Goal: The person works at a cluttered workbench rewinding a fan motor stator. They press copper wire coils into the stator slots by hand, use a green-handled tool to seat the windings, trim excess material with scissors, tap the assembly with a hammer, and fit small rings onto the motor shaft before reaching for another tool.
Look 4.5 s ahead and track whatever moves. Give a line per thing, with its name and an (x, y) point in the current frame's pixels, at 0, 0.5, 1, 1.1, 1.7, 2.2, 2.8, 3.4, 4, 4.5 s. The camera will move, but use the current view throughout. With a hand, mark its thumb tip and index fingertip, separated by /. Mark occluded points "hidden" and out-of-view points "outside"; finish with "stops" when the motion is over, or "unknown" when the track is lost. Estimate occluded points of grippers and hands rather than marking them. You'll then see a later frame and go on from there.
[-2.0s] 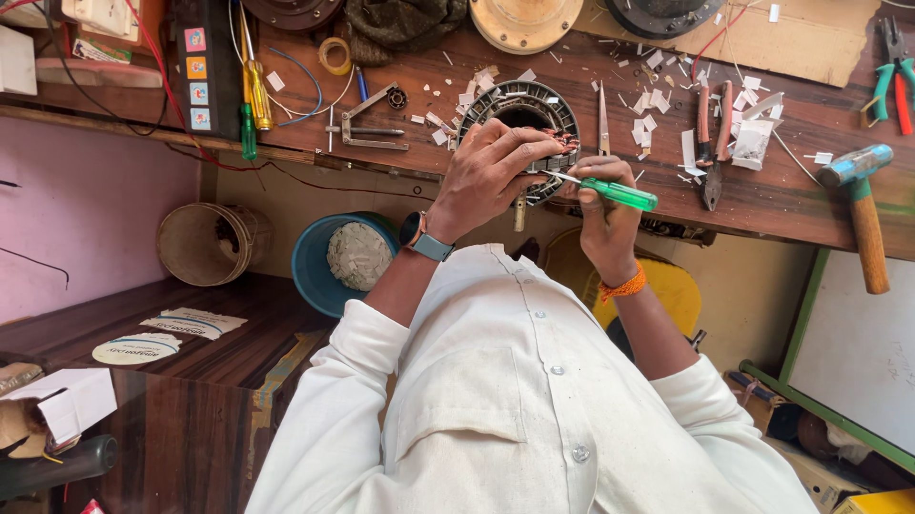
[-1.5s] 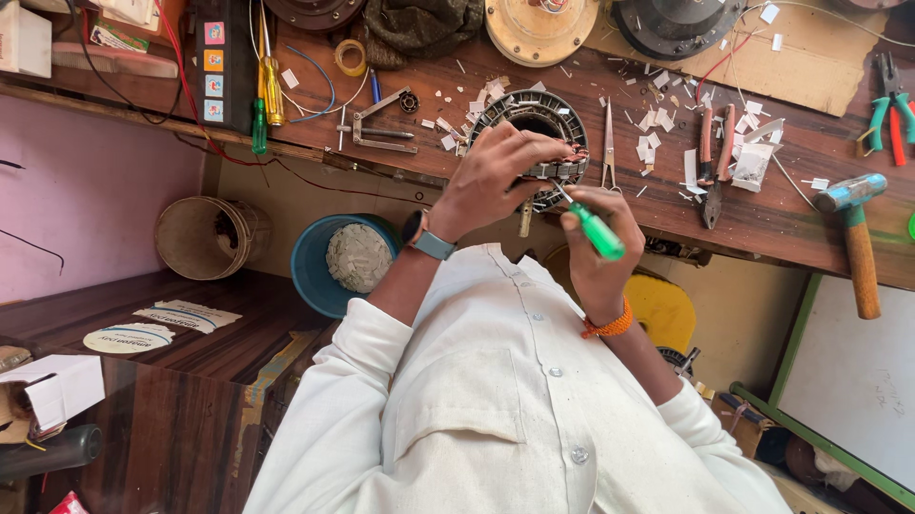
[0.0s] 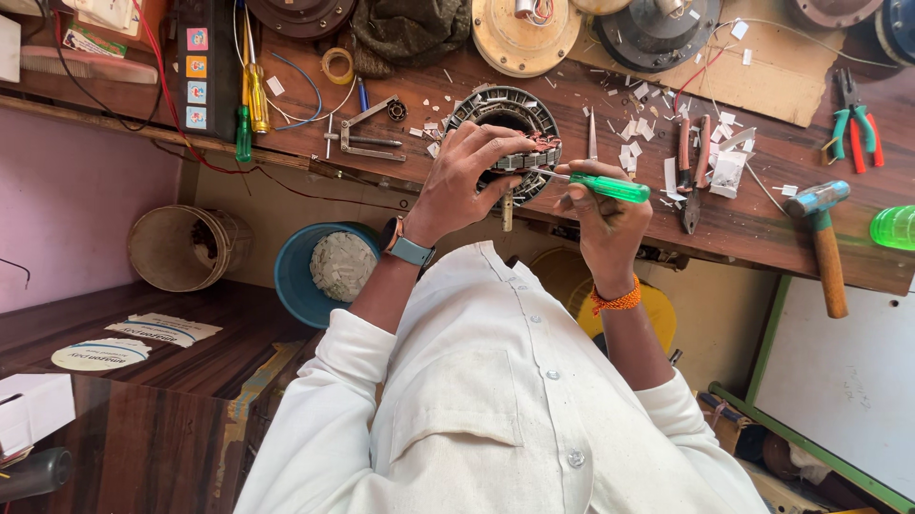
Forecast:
green-handled screwdriver: (600, 186) (591, 194) (578, 204) (578, 205) (581, 191) (554, 210) (611, 196) (584, 200) (579, 208) (623, 197)
left hand: (521, 182)/(533, 143) (532, 175)/(536, 142) (533, 178)/(541, 141) (534, 179)/(540, 143) (539, 178)/(543, 142) (532, 175)/(544, 140) (512, 168)/(514, 139) (528, 177)/(529, 137) (531, 175)/(528, 141) (508, 184)/(504, 134)
right hand: (571, 185)/(574, 163) (558, 190)/(562, 175) (550, 196)/(558, 181) (547, 198)/(553, 180) (553, 188)/(550, 169) (531, 198)/(540, 179) (588, 191)/(584, 174) (556, 192)/(558, 171) (563, 203)/(563, 182) (608, 199)/(601, 185)

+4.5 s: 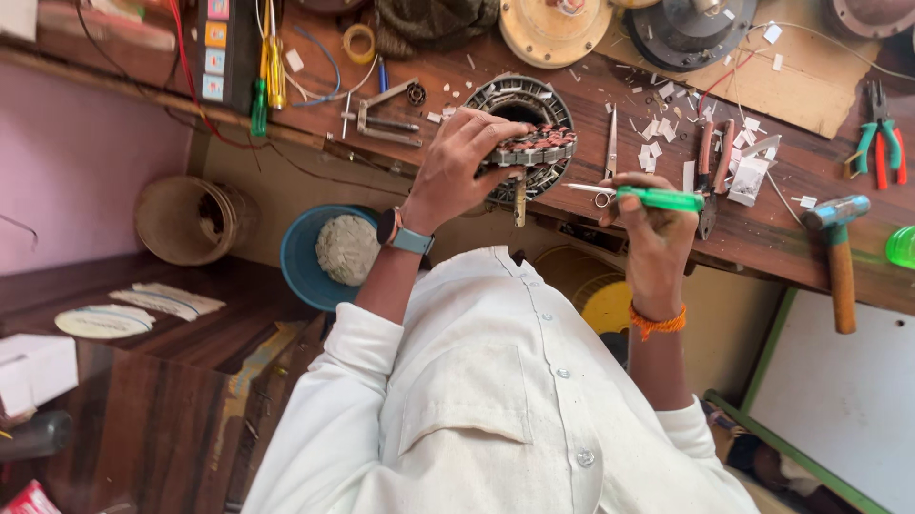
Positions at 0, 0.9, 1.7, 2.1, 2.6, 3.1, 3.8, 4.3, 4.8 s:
green-handled screwdriver: (643, 197) (574, 98) stops
copper-wound fan stator with shaft: (529, 148) (523, 143) (570, 164) (545, 137) (522, 135) (533, 125) (571, 130) (574, 127) (583, 127)
left hand: (523, 176)/(524, 125) (505, 182)/(529, 115) (555, 144)/(521, 62) (413, 159)/(424, 159) (455, 118)/(467, 121) (532, 60)/(542, 55) (601, 21)/(602, 16) (575, 160)/(571, 148) (548, 185)/(545, 182)
right hand: (624, 198)/(618, 184) (596, 159)/(585, 150) (585, 167)/(582, 160) (559, 146)/(558, 132) (583, 79)/(576, 58) (623, 200)/(610, 199) (603, 244)/(590, 241) (570, 240)/(563, 234) (544, 193)/(553, 174)

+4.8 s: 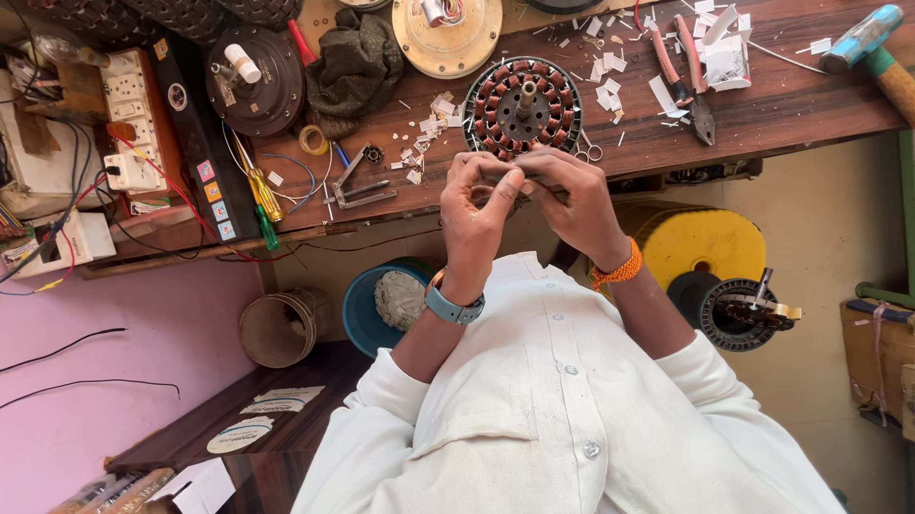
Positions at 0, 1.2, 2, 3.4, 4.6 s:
copper-wound fan stator with shaft: (523, 109) (539, 108) (541, 107) (557, 104) (543, 111)
left hand: (515, 176)/(514, 174) (550, 166)/(553, 155) (560, 158)/(556, 146) (572, 162)/(569, 144) (556, 167)/(558, 164)
right hand: (519, 183)/(518, 163) (639, 217)/(633, 231) (589, 144)/(595, 140) (585, 159)/(586, 148) (577, 200)/(588, 136)

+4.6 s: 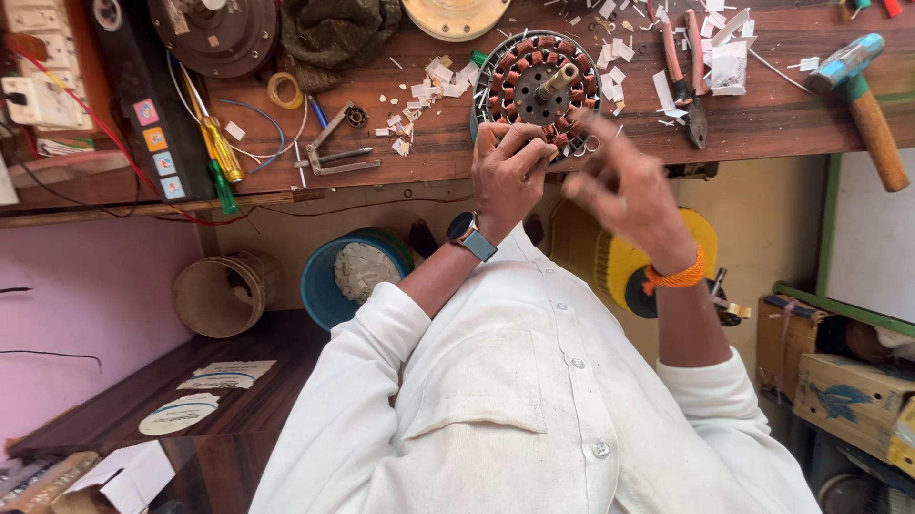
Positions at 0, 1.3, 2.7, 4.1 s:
left hand: (548, 153)/(552, 150) (527, 155)/(530, 149) (554, 149)/(557, 145) (528, 143)/(520, 124)
right hand: (569, 190)/(586, 124) (577, 170)/(594, 129) (616, 162)/(615, 144) (882, 137)/(845, 170)

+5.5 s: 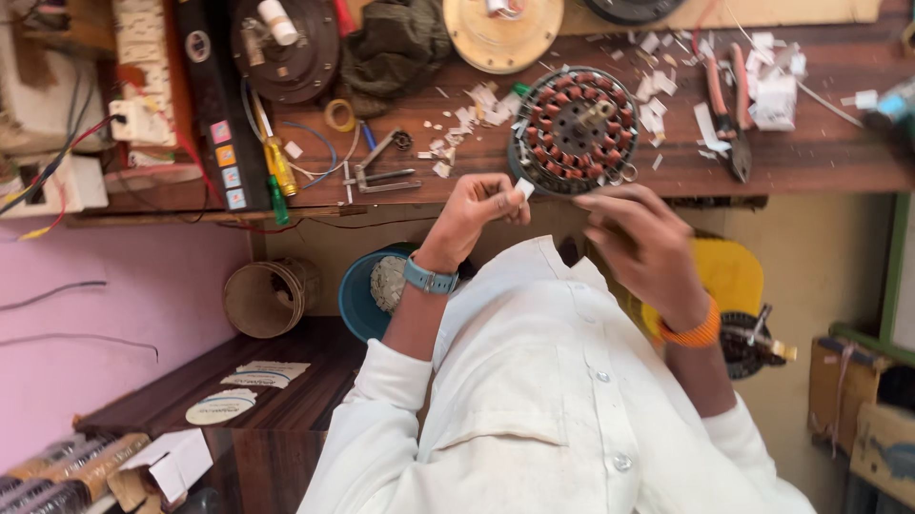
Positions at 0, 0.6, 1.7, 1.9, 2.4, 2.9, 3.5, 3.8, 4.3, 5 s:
steel scissors: (623, 173) (623, 173) (611, 174) (635, 188) (602, 220) (565, 234) (623, 226) (671, 169) (629, 182) (609, 148)
small white insulation paper piece: (523, 188) (541, 224) (496, 187) (508, 193) (549, 192) (543, 187) (540, 183) (537, 206) (552, 212) (545, 184)
left hand: (520, 186)/(514, 208) (539, 240)/(532, 219) (491, 190)/(493, 173) (505, 192)/(506, 183) (539, 182)/(545, 175) (537, 173)/(540, 175) (532, 172)/(539, 170) (542, 208)/(537, 172) (552, 217)/(550, 205) (554, 192)/(567, 191)
right hand: (601, 229)/(598, 208) (549, 233)/(559, 224) (608, 192)/(635, 155) (620, 203)/(638, 170) (568, 280)/(550, 238) (565, 306)/(547, 282) (599, 279)/(584, 265) (597, 228)/(587, 189) (564, 222)/(570, 210) (556, 189)/(559, 169)

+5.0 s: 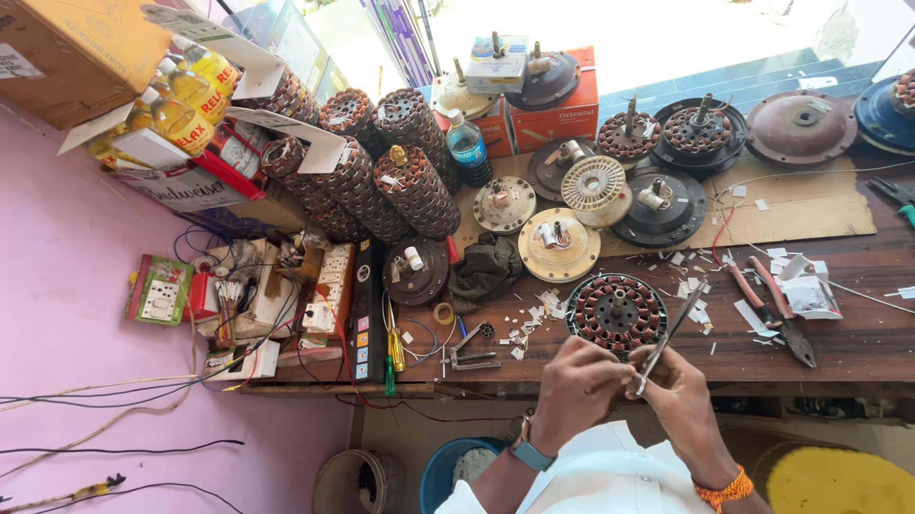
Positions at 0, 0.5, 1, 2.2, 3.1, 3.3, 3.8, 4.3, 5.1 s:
steel scissors: (668, 337) (620, 376) (621, 388) (631, 393) (702, 386) (682, 363) (673, 360) (664, 356) (664, 356)
small white insulation paper piece: (609, 365) (600, 345) (594, 342) (594, 335) (570, 344) (571, 358) hidden hidden hidden
left hand: (618, 372)/(629, 369) (591, 340)/(595, 334) (585, 333)/(590, 334) (584, 337)/(586, 327) (567, 351)/(567, 335) (568, 361)/(565, 359) (596, 375)/(595, 370) (600, 376)/(601, 378) (604, 386)/(600, 376)
right hand: (626, 374)/(627, 358) (623, 446)/(603, 419) (636, 464)/(614, 444) (646, 471)/(622, 438) (690, 395)/(697, 378) (662, 366)/(665, 358) (608, 377)/(601, 353) (616, 390)/(616, 378) (611, 387)/(606, 376)

